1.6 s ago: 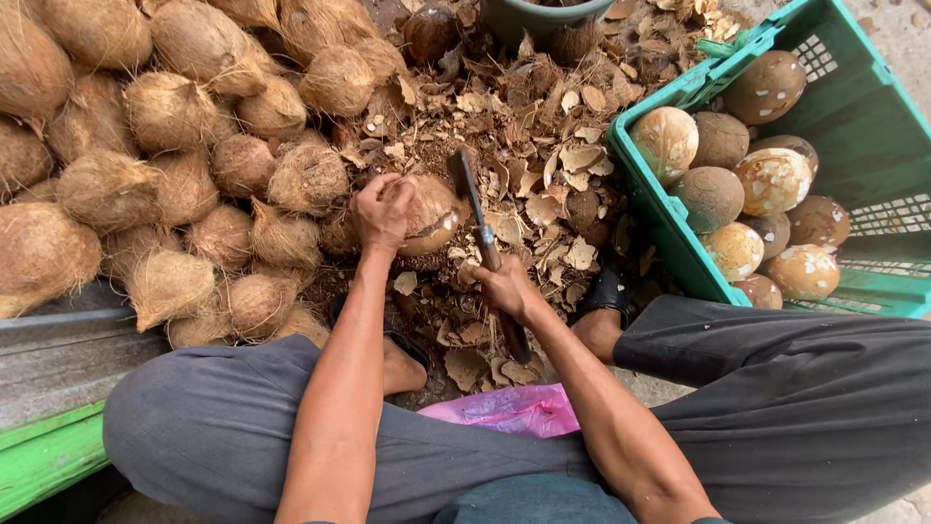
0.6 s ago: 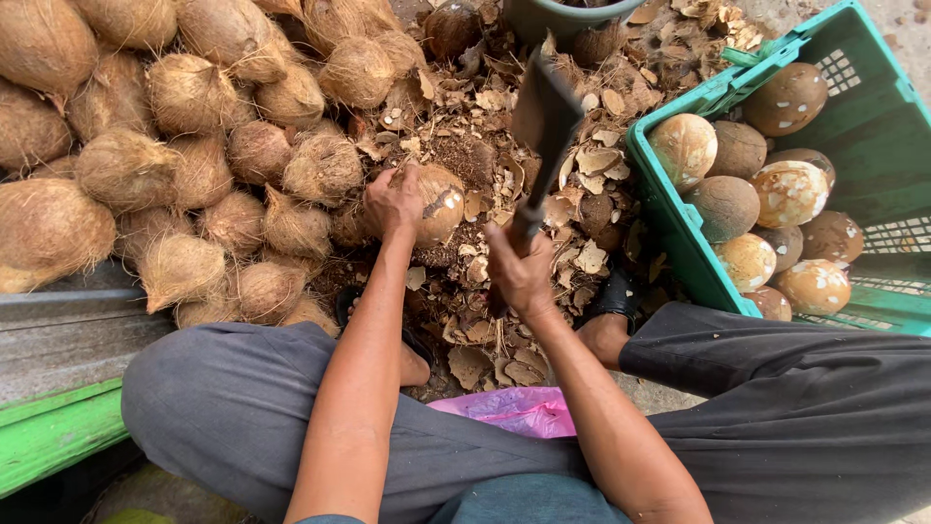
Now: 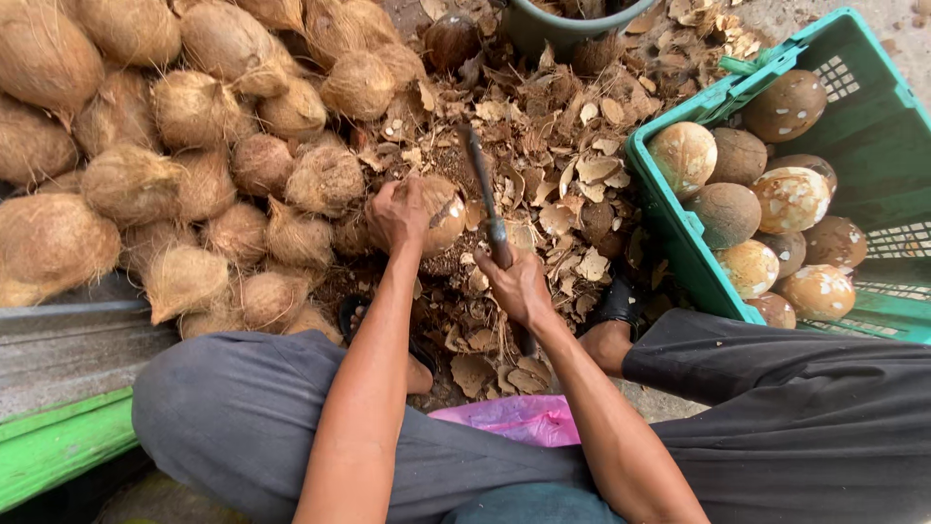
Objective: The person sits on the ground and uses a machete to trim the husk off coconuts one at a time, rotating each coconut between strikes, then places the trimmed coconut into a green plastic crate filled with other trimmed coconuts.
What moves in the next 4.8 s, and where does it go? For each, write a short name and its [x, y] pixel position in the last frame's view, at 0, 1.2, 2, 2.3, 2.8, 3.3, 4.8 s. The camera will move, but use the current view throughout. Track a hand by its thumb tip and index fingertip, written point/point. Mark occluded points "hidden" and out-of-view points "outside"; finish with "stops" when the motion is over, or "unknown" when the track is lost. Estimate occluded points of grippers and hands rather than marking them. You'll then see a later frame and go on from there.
machete with wooden handle: [495, 221] [520, 189] [504, 205] [486, 230] [491, 230] [496, 238] [486, 246]
left hand: [414, 176]/[406, 190] [411, 177]/[405, 187] [414, 180]/[408, 191] [415, 181]/[406, 190] [409, 186]/[406, 195] [421, 177]/[405, 181] [399, 187]/[396, 203]
right hand: [477, 254]/[503, 275] [497, 245]/[504, 253] [484, 250]/[506, 270] [476, 260]/[502, 280] [485, 268]/[504, 285] [485, 270]/[508, 285] [473, 269]/[493, 284]

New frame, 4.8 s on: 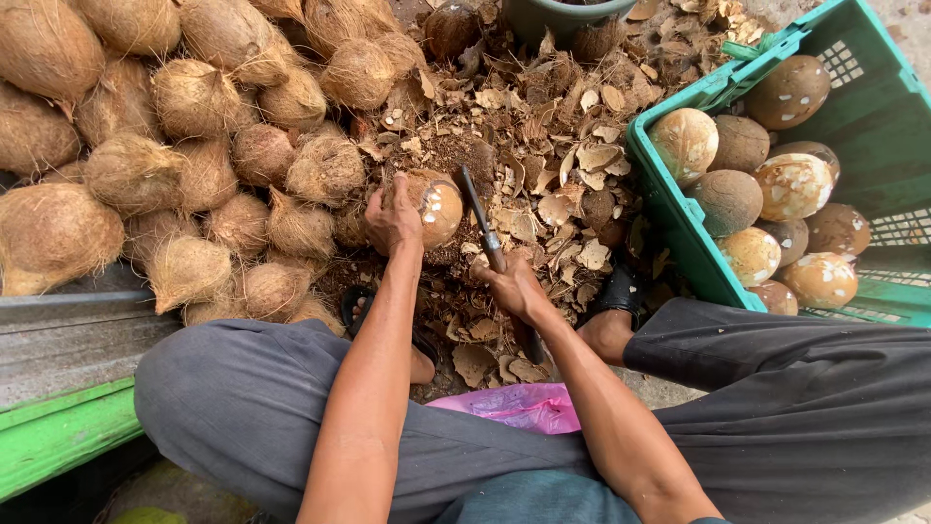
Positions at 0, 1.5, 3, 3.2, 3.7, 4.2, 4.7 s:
machete with wooden handle: [489, 236] [510, 199] [489, 235] [509, 199] [495, 224] [501, 199] [507, 189]
left hand: [401, 178]/[399, 194] [416, 167]/[411, 178] [413, 173]/[403, 183] [412, 171]/[401, 182] [409, 171]/[399, 179] [409, 164]/[399, 169] [407, 167]/[404, 175]
right hand: [475, 259]/[496, 273] [479, 240]/[500, 265] [476, 261]/[494, 279] [489, 237]/[506, 259] [484, 249]/[501, 261] [482, 234]/[503, 253] [479, 235]/[496, 260]

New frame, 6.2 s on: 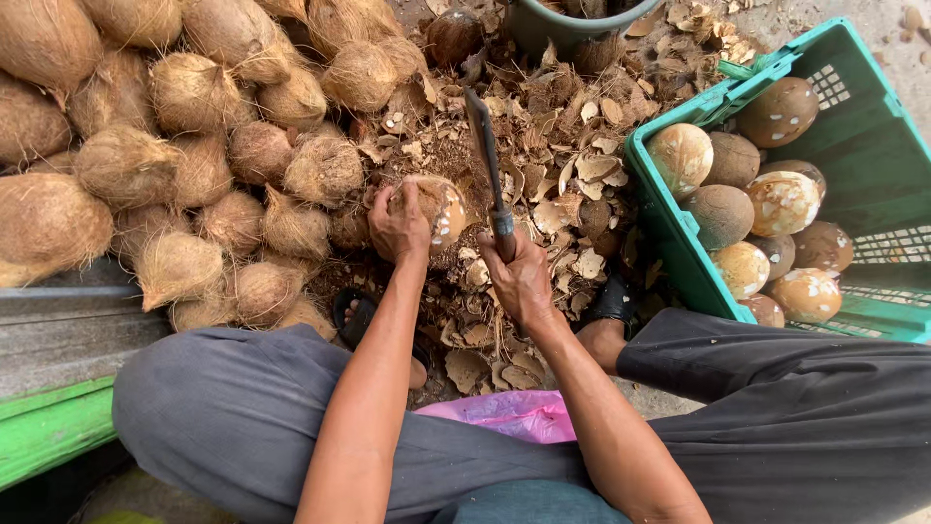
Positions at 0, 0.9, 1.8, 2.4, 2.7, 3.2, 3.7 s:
partly shelled brown coconut: [429, 215] [424, 215] [420, 211] [417, 215] [410, 209] [418, 208] [431, 206]
machete with wooden handle: [498, 205] [493, 218] [478, 227] [499, 211] [466, 247] [521, 194] [521, 193]
left hand: [410, 176]/[397, 184] [418, 186]/[399, 186] [419, 182]/[390, 182] [415, 185]/[388, 181] [404, 178]/[368, 193] [404, 164]/[394, 172] [412, 164]/[409, 172]
right hand: [486, 243]/[500, 264] [484, 250]/[501, 269] [468, 255]/[483, 275] [484, 246]/[499, 265] [459, 273]/[473, 286] [498, 231]/[516, 258] [484, 238]/[502, 265]

